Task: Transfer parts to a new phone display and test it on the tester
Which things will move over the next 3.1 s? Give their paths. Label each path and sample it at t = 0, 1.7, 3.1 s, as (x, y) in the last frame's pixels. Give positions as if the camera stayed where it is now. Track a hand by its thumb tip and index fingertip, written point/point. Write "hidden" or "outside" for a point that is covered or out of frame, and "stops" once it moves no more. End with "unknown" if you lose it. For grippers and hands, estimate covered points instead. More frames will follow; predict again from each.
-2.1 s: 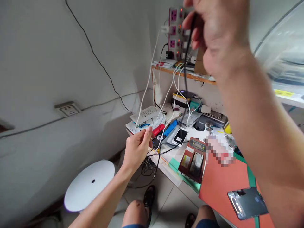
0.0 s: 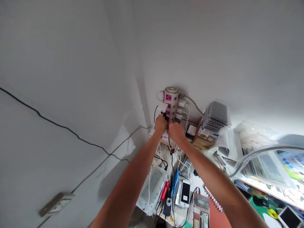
left hand: (168, 119)/(165, 116) (166, 142)/(163, 135) (179, 212)/(175, 207)
right hand: (167, 128)/(170, 124) (175, 87)/(175, 94) outside

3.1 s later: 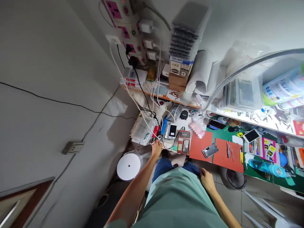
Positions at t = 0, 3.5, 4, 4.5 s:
right hand: (196, 171)/(197, 169) (186, 153)/(184, 150) (187, 131)/(188, 127) (186, 128)/(187, 124)

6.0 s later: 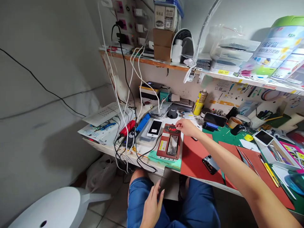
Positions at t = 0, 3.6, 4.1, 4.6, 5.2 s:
black phone display assembly: (211, 164) (211, 164) (211, 164) (217, 158) (220, 162)

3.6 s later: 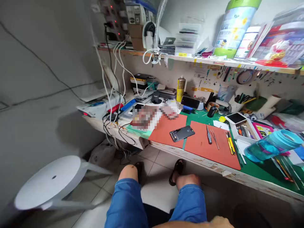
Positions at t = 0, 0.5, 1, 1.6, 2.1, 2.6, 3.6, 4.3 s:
black phone display assembly: (182, 134) (182, 134) (184, 134) (184, 136) (159, 145) (153, 149) (154, 150) (153, 152)

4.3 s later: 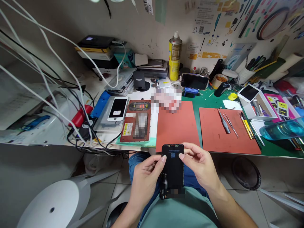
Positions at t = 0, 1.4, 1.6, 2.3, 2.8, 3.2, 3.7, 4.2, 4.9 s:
black phone display assembly: (172, 171) (175, 170) (179, 168) (192, 179) (191, 177) (190, 179) (186, 168) (184, 163) (183, 163)
left hand: (165, 158)/(166, 163) (167, 156)/(168, 162) (171, 157)/(172, 163) (188, 167)/(188, 170) (186, 166)/(187, 172) (186, 165)/(185, 173) (177, 157)/(181, 157) (177, 154)/(180, 151) (177, 154)/(179, 151)
right hand: (181, 155)/(179, 147) (227, 152)/(227, 147) unknown

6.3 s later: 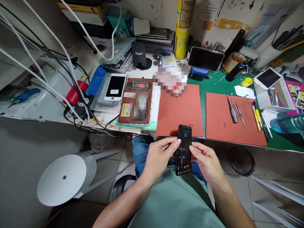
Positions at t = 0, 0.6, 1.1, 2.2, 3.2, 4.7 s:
black phone display assembly: (184, 149) (183, 150) (183, 150) (183, 147) (163, 154) (182, 143)
left hand: (181, 140)/(182, 141) (178, 139)/(179, 136) (177, 139)/(179, 137) (178, 143)/(175, 133) (151, 132)/(180, 142) (177, 133)/(176, 131)
right hand: (191, 146)/(184, 145) (192, 147)/(185, 146) (192, 148)/(185, 144) (190, 154)/(184, 146) (181, 172)/(182, 183) (193, 151)/(189, 147)

